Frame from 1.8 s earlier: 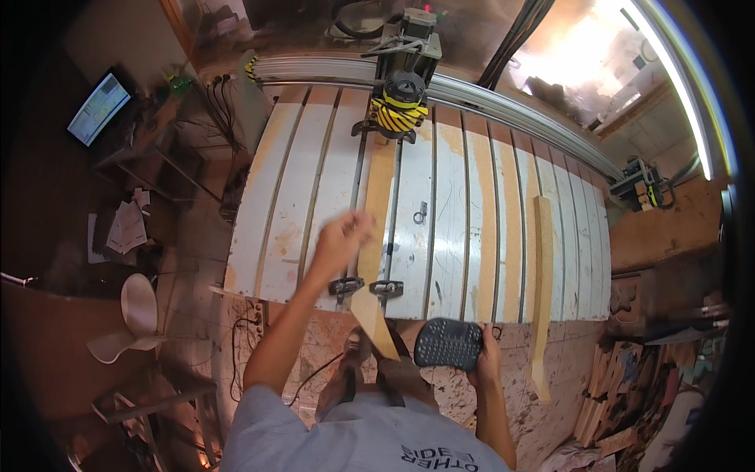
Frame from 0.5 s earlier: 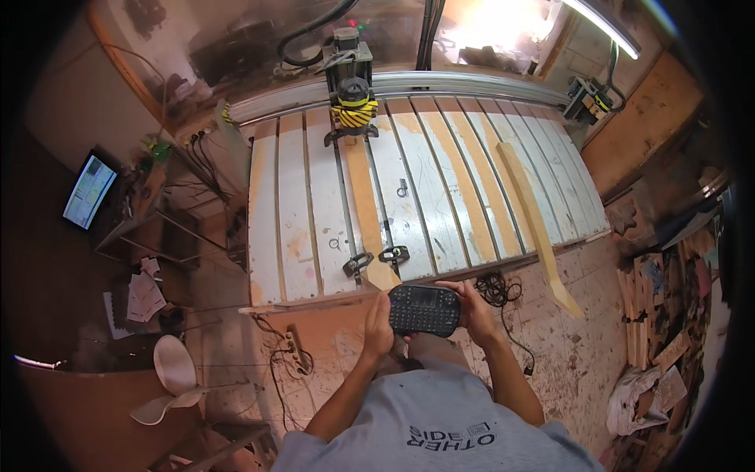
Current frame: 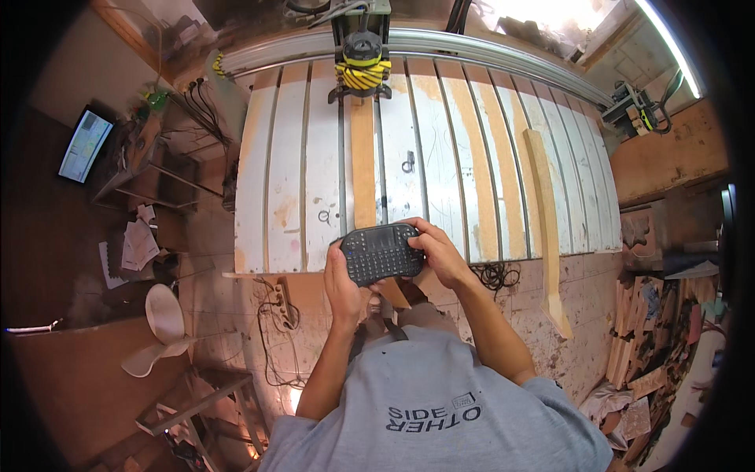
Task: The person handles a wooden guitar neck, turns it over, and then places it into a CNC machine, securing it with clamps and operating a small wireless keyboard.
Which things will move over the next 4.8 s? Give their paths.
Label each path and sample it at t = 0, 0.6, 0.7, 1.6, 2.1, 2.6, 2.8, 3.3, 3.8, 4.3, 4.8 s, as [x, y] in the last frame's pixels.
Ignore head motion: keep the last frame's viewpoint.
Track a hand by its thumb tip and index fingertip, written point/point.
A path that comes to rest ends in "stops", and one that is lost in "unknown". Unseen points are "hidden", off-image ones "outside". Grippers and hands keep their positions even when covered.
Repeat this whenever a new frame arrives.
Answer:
small black wireless keyboard: [382, 253] [394, 247] [396, 247] [394, 261] [395, 265] [405, 267] [406, 268] [406, 268] [399, 265] [402, 268] [409, 284]
left hand: [332, 249]/[356, 239] [350, 243]/[372, 236] [351, 244]/[374, 237] [344, 257]/[367, 247] [344, 260]/[369, 251] [356, 258]/[381, 249] [358, 259]/[382, 250] [360, 259]/[383, 253] [348, 259]/[375, 252] [352, 260]/[375, 250] [358, 270]/[385, 267]
right hand: [412, 241]/[395, 229] [419, 232]/[407, 228] [421, 232]/[409, 229] [427, 245]/[403, 237] [429, 249]/[404, 240] [430, 252]/[418, 252] [431, 252]/[421, 254] [432, 254]/[422, 254] [433, 258]/[412, 246] [433, 258]/[416, 246] [441, 274]/[425, 264]

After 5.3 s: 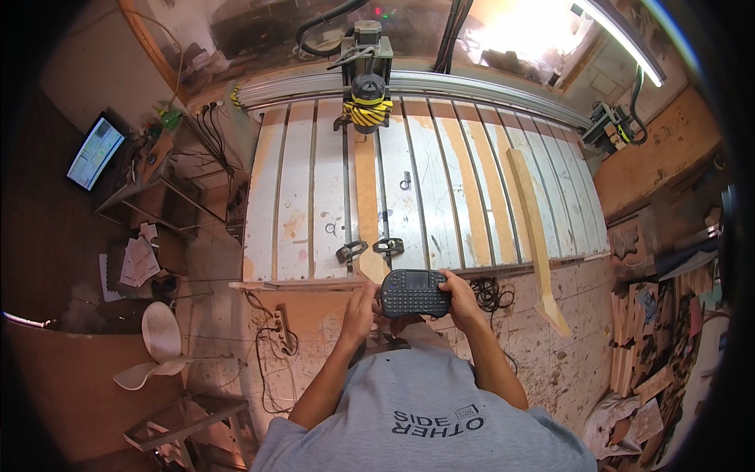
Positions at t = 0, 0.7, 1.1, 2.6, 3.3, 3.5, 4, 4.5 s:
small black wireless keyboard: [415, 294] [419, 300] [421, 303] [429, 312] stops
left hand: [367, 283]/[383, 291] [373, 287]/[387, 297] [377, 288]/[390, 299] [347, 273]/[346, 269] [366, 274]/[350, 258] [372, 280]/[349, 257] stops
right hand: [444, 285]/[429, 278] [447, 293]/[433, 285] [450, 296]/[436, 288] [458, 307]/[445, 297] stops

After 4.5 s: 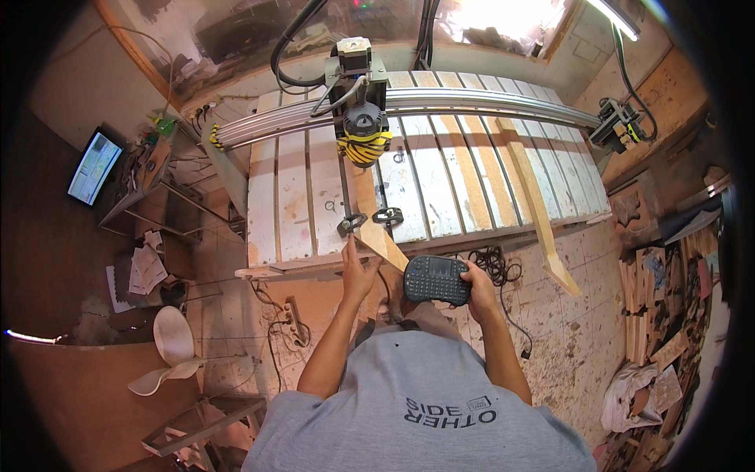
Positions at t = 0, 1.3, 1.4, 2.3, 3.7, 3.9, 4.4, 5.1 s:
small black wireless keyboard: [438, 280] [449, 288] [451, 287] [444, 298] [429, 286] [430, 287] [430, 289] [432, 293]
left hand: [380, 258]/[349, 234] [369, 254]/[394, 249] [361, 258]/[387, 256] [363, 234]/[388, 239] [388, 255]/[410, 268] [390, 256]/[410, 268] [392, 257]/[412, 270] [394, 258]/[416, 273]
right hand: [465, 272]/[453, 264] [478, 282]/[463, 270] [479, 280]/[465, 270] [471, 278]/[457, 277] [462, 269]/[446, 266] [460, 271]/[447, 269] [454, 275]/[446, 274] [463, 275]/[447, 273]

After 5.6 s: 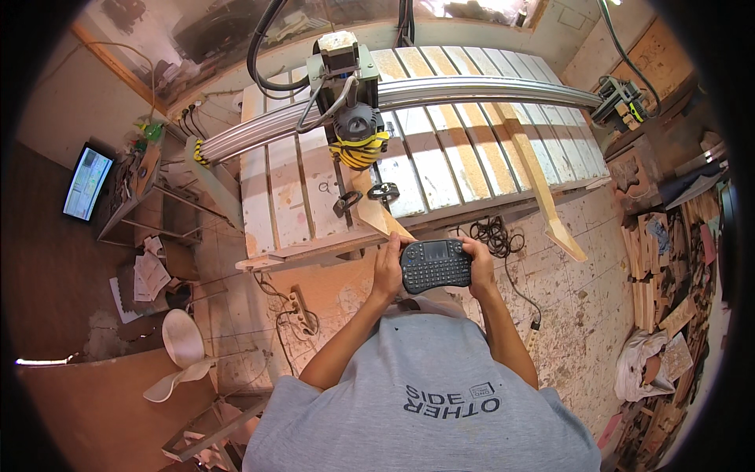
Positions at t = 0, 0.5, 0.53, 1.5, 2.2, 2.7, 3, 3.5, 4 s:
small black wireless keyboard: [435, 264] [430, 266] [430, 267] [430, 268] [432, 267] [435, 269] [441, 269] [451, 271] [451, 274]
left hand: [392, 232]/[417, 246] [376, 228]/[407, 241] [375, 228]/[406, 241] [381, 231]/[411, 246] [387, 235]/[412, 246] [394, 236]/[418, 248] [402, 238]/[420, 245] outside/[492, 455] outside
right hand: [466, 246]/[449, 243] [475, 273]/[443, 242] [474, 274]/[442, 242] [471, 272]/[441, 245] [459, 246]/[443, 245] [463, 249]/[447, 246] [466, 248]/[452, 247] [473, 251]/[459, 249] [471, 253]/[455, 252]

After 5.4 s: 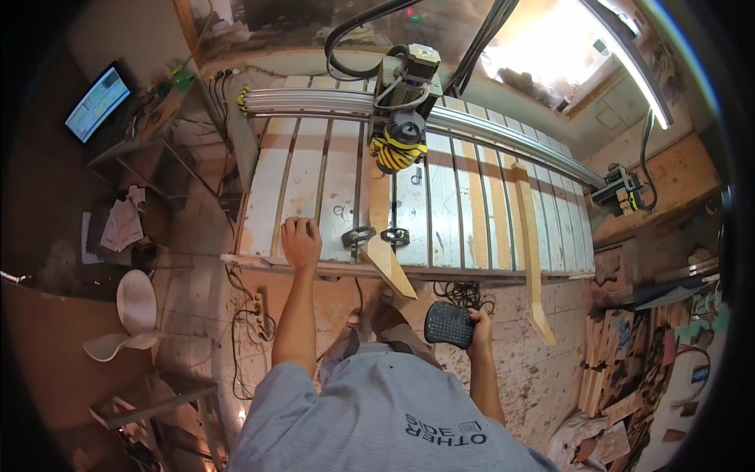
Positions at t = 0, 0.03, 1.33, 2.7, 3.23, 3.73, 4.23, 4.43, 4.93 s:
small black wireless keyboard: [449, 324] [449, 324] [439, 323] [431, 327] [432, 325] [435, 323] [442, 313] [445, 300] [451, 260]
right hand: [473, 315]/[460, 308] [472, 313]/[460, 307] [465, 313]/[452, 309] [458, 314]/[447, 314] [460, 312]/[448, 310] [462, 310]/[450, 307] [467, 297]/[454, 295] [469, 283]/[457, 281] [472, 239]/[460, 242]

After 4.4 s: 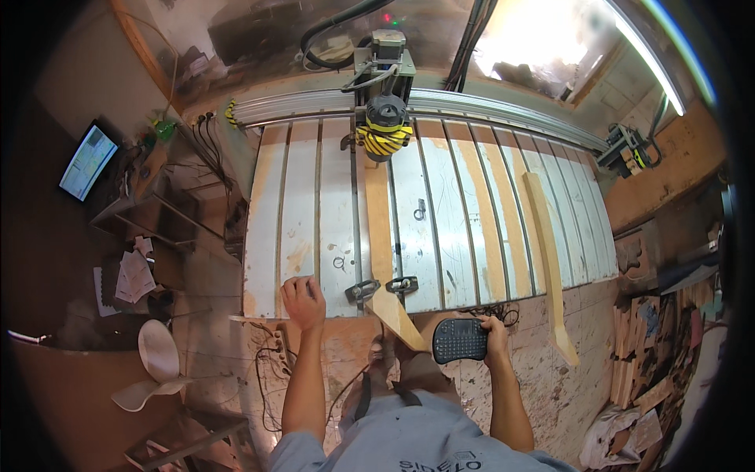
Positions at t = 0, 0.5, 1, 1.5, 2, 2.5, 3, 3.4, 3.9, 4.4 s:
small black wireless keyboard: [460, 340] [464, 298] [468, 280] [460, 255] [452, 251] [453, 251] [452, 250] [452, 250] [451, 249] [442, 241]
left hand: [311, 280]/[309, 280] [308, 287]/[306, 285] [306, 294]/[305, 291] [307, 292]/[306, 289] [346, 171]/[346, 169] [349, 168]/[353, 166] [345, 164]/[348, 161] stops
right hand: [484, 321]/[471, 320] [485, 273]/[473, 276] [486, 257]/[474, 259] [479, 236]/[470, 239] [474, 227]/[473, 241] [475, 225]/[473, 241] [474, 225]/[475, 242] [473, 225]/[476, 242] [470, 225]/[472, 242] [443, 205]/[445, 207]

